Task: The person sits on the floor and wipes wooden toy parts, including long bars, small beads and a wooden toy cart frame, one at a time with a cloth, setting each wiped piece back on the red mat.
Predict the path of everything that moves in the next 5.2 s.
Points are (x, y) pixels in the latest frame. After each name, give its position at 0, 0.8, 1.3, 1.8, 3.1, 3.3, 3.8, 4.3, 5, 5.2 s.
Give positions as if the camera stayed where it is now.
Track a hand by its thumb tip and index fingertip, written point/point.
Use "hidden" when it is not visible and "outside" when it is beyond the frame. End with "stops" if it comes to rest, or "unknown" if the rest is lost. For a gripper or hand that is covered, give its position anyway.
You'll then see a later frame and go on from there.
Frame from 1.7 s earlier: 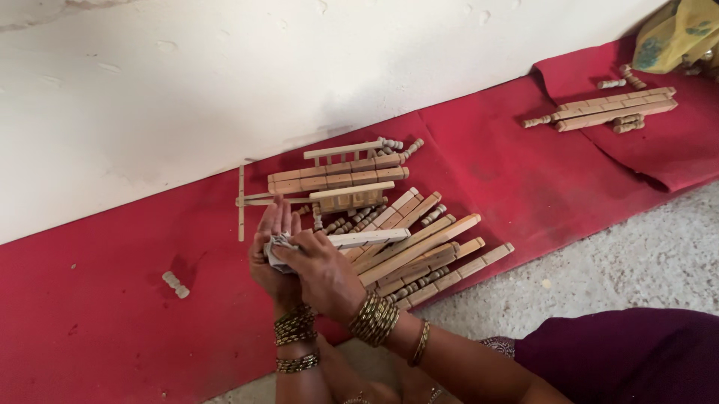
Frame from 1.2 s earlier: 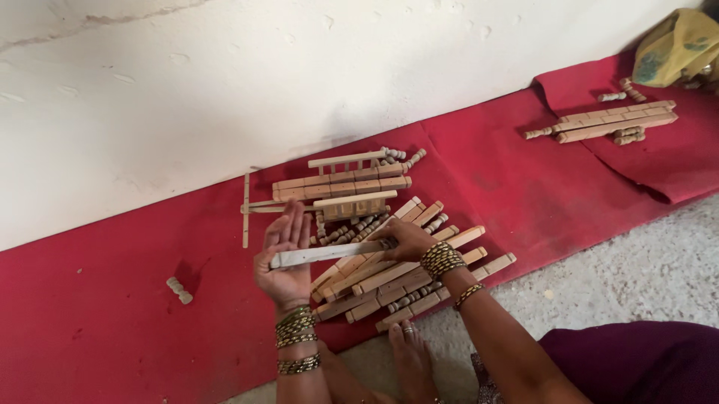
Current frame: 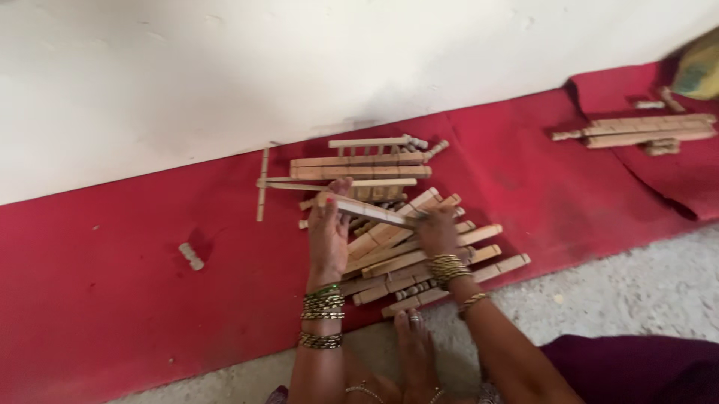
small grey cloth: (418, 222) (409, 219) (407, 213) (361, 211) (315, 214) (321, 206) (440, 184) (425, 207) (438, 155) (432, 166)
carved long wooden bar: (371, 212) (367, 212) (354, 208) (365, 211) (388, 185) (374, 188) (348, 219) (358, 229) (367, 178) (359, 181)
left hand: (329, 198)/(338, 183) (313, 192)/(332, 189) (318, 181)/(333, 181) (318, 184)/(335, 179) (272, 207)/(308, 171) (250, 216)/(290, 193) (224, 221)/(260, 223) (241, 239)/(268, 239) (249, 229)/(272, 214) (250, 228)/(272, 213)
right hand: (424, 218)/(423, 211) (407, 229)/(401, 216) (403, 221)/(397, 207) (361, 213)/(358, 191) (334, 221)/(333, 208) (336, 211)/(324, 209) (448, 183)/(437, 171) (433, 211)/(418, 205) (431, 158)/(429, 158) (420, 171)/(424, 168)

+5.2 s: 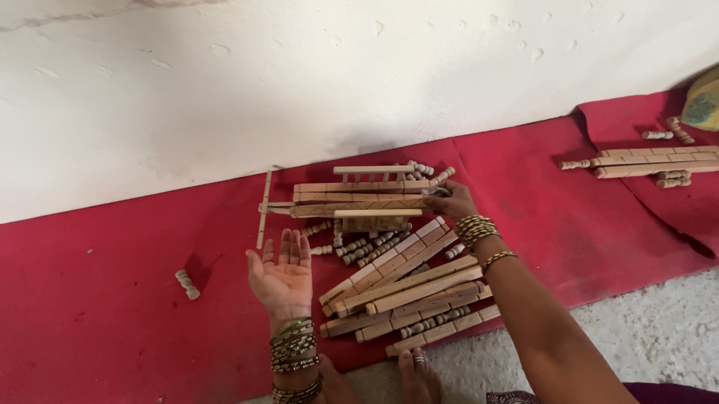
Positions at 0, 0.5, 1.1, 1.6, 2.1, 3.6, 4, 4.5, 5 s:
small grey cloth: (436, 191) (463, 196) (428, 203) (424, 227) (410, 241) (322, 234) (400, 235) (330, 239) (335, 238)
pale grooved long wooden bar: (381, 260) (381, 260) (381, 260) (381, 260) (381, 260) (387, 243) (347, 255) (374, 256) (366, 257)
left hand: (247, 252)/(271, 236) (246, 253)/(268, 238) (254, 252)/(273, 238) (310, 237)/(318, 236) (340, 284)/(333, 275) (315, 232)/(337, 240) (273, 240)/(295, 241) (293, 231)/(307, 222) (278, 238)/(304, 222)
right hand: (423, 196)/(427, 192) (464, 184)/(468, 177) (430, 193)/(419, 185) (423, 227)/(423, 227) (418, 266)/(410, 238) (338, 258)/(331, 238) (404, 242)/(399, 234) (333, 258)/(326, 252) (340, 257)/(333, 250)

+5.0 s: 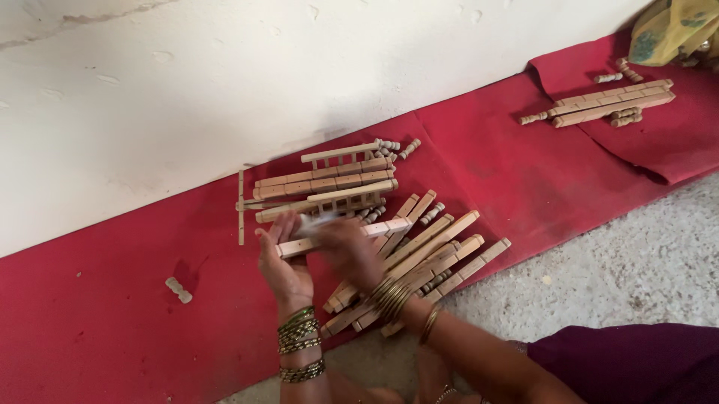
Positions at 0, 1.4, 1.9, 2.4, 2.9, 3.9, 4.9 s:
small grey cloth: (312, 224) (346, 230) (343, 234) (362, 227) (342, 228) (315, 237) (303, 251)
pale grooved long wooden bar: (343, 237) (332, 241) (328, 246) (328, 241) (336, 240) (330, 242) (337, 242)
left hand: (256, 233)/(281, 215) (269, 231)/(268, 200) (269, 238)/(265, 210) (251, 237)/(262, 240) (262, 238)/(270, 235) (272, 238)/(270, 210) (272, 241)/(274, 227)
right hand: (320, 242)/(312, 237) (357, 236)/(349, 242) (351, 242)/(346, 239) (369, 231)/(364, 224) (341, 241)/(344, 241) (316, 245)/(315, 233) (307, 250)/(303, 238)

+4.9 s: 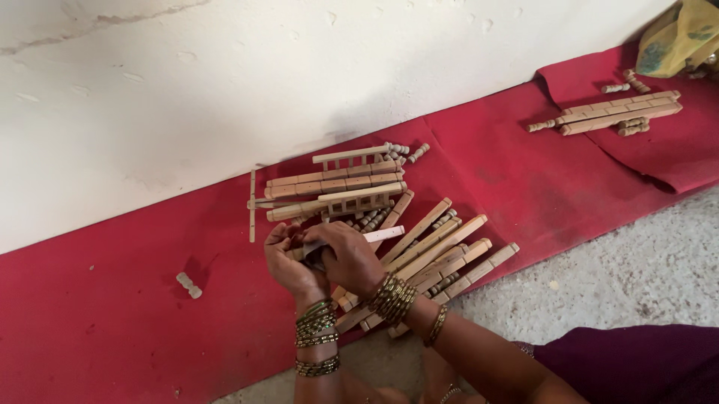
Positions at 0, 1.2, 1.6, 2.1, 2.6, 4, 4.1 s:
small grey cloth: (312, 251) (369, 229) (334, 242) (357, 235) (366, 171) (338, 188) (353, 194)
pale grooved long wooden bar: (346, 244) (349, 243) (345, 246) (332, 252) (330, 158) (337, 199) (337, 199)
left hand: (282, 241)/(283, 228) (292, 235)/(299, 206) (290, 238)/(293, 205) (255, 250)/(267, 250) (263, 271)/(272, 258) (342, 251)/(336, 250) (361, 274)/(356, 274)
right hand: (315, 251)/(312, 239) (371, 229)/(362, 214) (332, 251)/(327, 233) (353, 253)/(351, 241) (363, 176)/(365, 166) (331, 174)/(341, 183) (351, 170)/(355, 184)

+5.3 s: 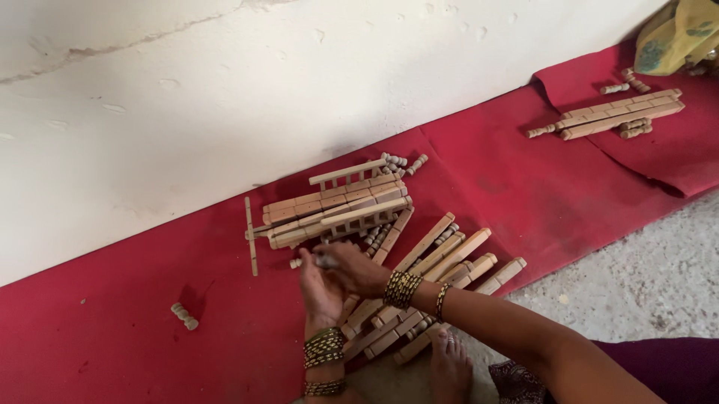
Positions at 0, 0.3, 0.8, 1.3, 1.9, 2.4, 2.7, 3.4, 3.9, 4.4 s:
small grey cloth: (325, 260) (380, 247) (402, 234) (394, 233) (407, 234) (337, 258) (399, 238) (392, 234) (378, 238) (323, 265)
tan grooved long wooden bar: (382, 252) (382, 252) (381, 250) (362, 258) (360, 252) (364, 250) (365, 248) (366, 248) (372, 247) (373, 246)
left hand: (300, 253)/(329, 248) (360, 288)/(349, 286) (351, 282)/(341, 285) (324, 277)/(325, 268) (304, 255)/(314, 258) (290, 248)/(320, 248) (300, 244)/(326, 247) (316, 241)/(338, 240) (310, 242)/(331, 242) (304, 244)/(325, 242)
right hand: (321, 274)/(313, 255) (378, 257)/(377, 240) (406, 241)/(409, 227) (386, 235)/(390, 218) (405, 247)/(403, 221) (333, 266)/(327, 256) (393, 237)/(393, 225) (389, 231)/(397, 226) (376, 240)/(383, 232) (319, 280)/(319, 262)

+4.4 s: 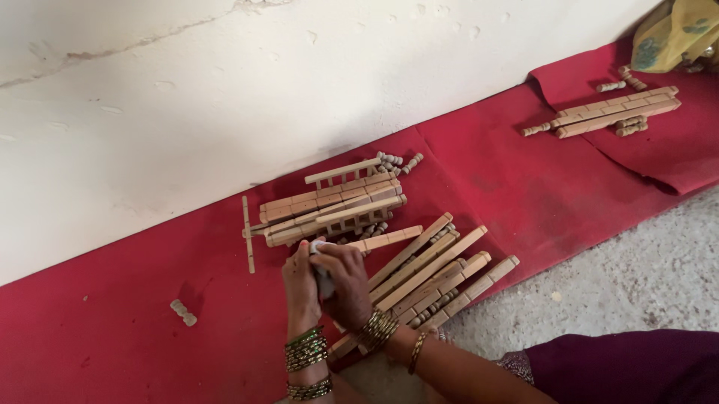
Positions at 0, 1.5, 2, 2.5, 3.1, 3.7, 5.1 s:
small grey cloth: (320, 264) (338, 233) (387, 217) (371, 228) (331, 245) (318, 240) (332, 233)
left hand: (301, 243)/(323, 241) (305, 243)/(322, 241) (315, 239)/(327, 234) (320, 243)/(318, 236) (300, 238)/(321, 235) (310, 236)/(329, 234) (327, 233)/(331, 225)
right hand: (317, 278)/(316, 260) (341, 240)/(340, 231) (385, 221)/(385, 215) (366, 232)/(370, 226) (335, 250)/(333, 244) (334, 242)/(325, 231) (341, 236)/(333, 229)

